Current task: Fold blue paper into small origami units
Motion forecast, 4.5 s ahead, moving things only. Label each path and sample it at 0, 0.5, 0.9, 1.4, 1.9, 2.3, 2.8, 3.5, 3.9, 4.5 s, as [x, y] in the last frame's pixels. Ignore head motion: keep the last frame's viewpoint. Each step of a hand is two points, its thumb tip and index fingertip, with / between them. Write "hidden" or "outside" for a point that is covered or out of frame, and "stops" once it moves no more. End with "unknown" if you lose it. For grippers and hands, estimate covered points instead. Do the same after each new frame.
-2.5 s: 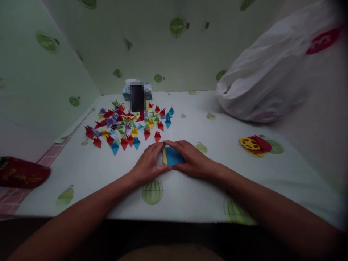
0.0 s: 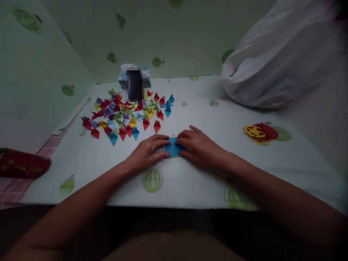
blue origami sheet: [173, 147] [173, 147] [173, 143] [172, 142] [170, 138] [173, 138] [175, 138] [175, 140] stops
left hand: [169, 153]/[172, 144] [167, 154]/[168, 155] [165, 146]/[164, 149] [167, 145]/[169, 135] [162, 143]/[168, 141] [167, 144]/[168, 146] [169, 139]/[162, 144] [168, 140]/[161, 144] [167, 140]/[159, 143] [167, 142]/[160, 130]
right hand: [180, 152]/[176, 146] [180, 151]/[176, 147] [178, 152]/[176, 147] [182, 140]/[177, 141] [178, 141]/[175, 142] [181, 142]/[185, 148] [181, 141]/[189, 145] [181, 139]/[191, 146] [181, 140]/[191, 142] [180, 140]/[184, 142]

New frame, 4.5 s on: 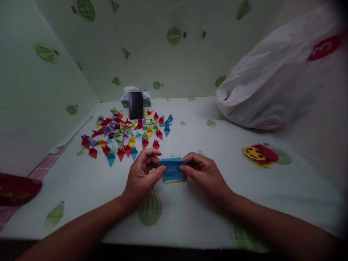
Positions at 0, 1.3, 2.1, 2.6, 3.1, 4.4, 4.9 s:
blue origami sheet: [172, 167] [172, 175] [172, 172] [171, 169] [170, 174] stops
left hand: [165, 167]/[159, 155] [171, 171]/[165, 177] [172, 170]/[167, 172] [167, 162]/[162, 166] [170, 166]/[166, 171] [171, 169]/[167, 166] [171, 167]/[167, 164]
right hand: [179, 167]/[183, 168] [177, 163]/[184, 171] [173, 174]/[180, 183] [175, 167]/[182, 176] [177, 159]/[181, 173] [177, 171]/[176, 166] [177, 162]/[177, 165]

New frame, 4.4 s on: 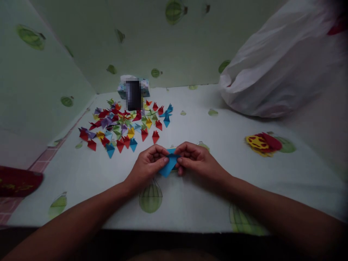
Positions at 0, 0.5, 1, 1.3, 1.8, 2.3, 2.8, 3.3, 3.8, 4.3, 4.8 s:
left hand: [171, 158]/[167, 156] [171, 157]/[167, 154] [171, 158]/[168, 154] [170, 159]/[168, 157] [170, 158]/[169, 155] [172, 156]/[169, 163] [171, 156]/[169, 162] [169, 158]/[167, 162] [170, 154]/[169, 164] [172, 158]/[171, 162] [173, 162]/[171, 166]
right hand: [177, 161]/[176, 155] [177, 152]/[178, 155] [175, 157]/[179, 157] [177, 160]/[176, 157] [179, 161]/[177, 163] [182, 162]/[176, 168] [183, 162]/[175, 166] [177, 153]/[177, 158] [175, 158]/[179, 162] [176, 158]/[179, 165] [174, 161]/[177, 168]

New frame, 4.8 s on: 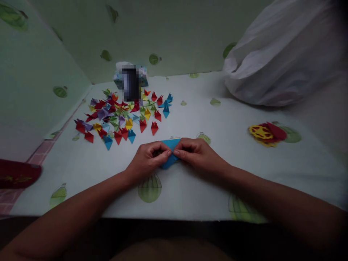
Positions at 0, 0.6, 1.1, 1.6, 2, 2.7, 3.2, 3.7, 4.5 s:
blue origami sheet: [170, 159] [171, 156] [171, 155] [169, 158] [168, 160] [168, 154] stops
left hand: [172, 153]/[170, 157] [173, 153]/[169, 154] [170, 153]/[168, 155] [172, 151]/[170, 152] [173, 151]/[169, 156] [169, 146]/[167, 153] [170, 149]/[165, 154] [172, 152]/[167, 145] [167, 151]/[171, 149]
right hand: [173, 152]/[177, 160] [173, 149]/[179, 160] [173, 150]/[178, 160] [174, 149]/[178, 158] [173, 150]/[180, 159] [175, 152]/[178, 152] stops

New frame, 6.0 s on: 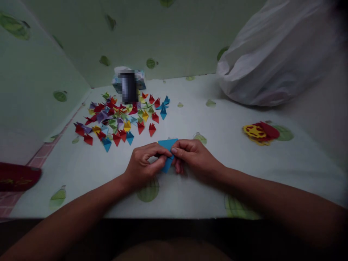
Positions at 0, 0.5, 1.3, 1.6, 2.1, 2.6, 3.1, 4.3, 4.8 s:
blue origami sheet: [168, 159] [167, 158] [167, 161] [171, 153] [170, 157] stops
left hand: [165, 155]/[171, 158] [168, 151]/[166, 158] [163, 146]/[161, 156] [167, 154]/[166, 155] [170, 154]/[166, 150] [164, 150]/[162, 145] [164, 152]/[161, 145] [165, 151]/[164, 152] [166, 151]/[169, 151]
right hand: [168, 150]/[174, 158] [171, 149]/[173, 158] [168, 148]/[178, 157] [167, 151]/[173, 161] [170, 152]/[173, 152] [177, 155]/[171, 157] [176, 156]/[175, 155] [172, 156]/[170, 153] [174, 153]/[172, 158]

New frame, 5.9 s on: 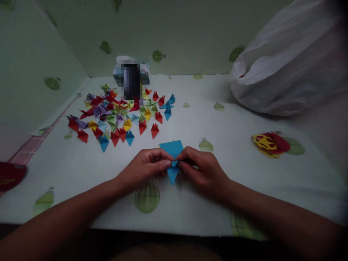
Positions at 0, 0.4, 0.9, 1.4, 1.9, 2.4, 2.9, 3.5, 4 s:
left hand: [174, 163]/[174, 164] [175, 163]/[170, 161] [176, 166]/[172, 163] [169, 162]/[169, 162] [170, 159]/[169, 160] [171, 161]/[168, 158] [171, 160]/[168, 157] [175, 162]/[174, 163] [177, 163]/[173, 167]
right hand: [180, 163]/[180, 168] [176, 164]/[179, 161] [173, 167]/[177, 162] [179, 161]/[180, 161] [178, 162]/[177, 162] [174, 158]/[177, 170] [176, 155]/[185, 178] [174, 157]/[184, 172] [171, 163]/[181, 173]

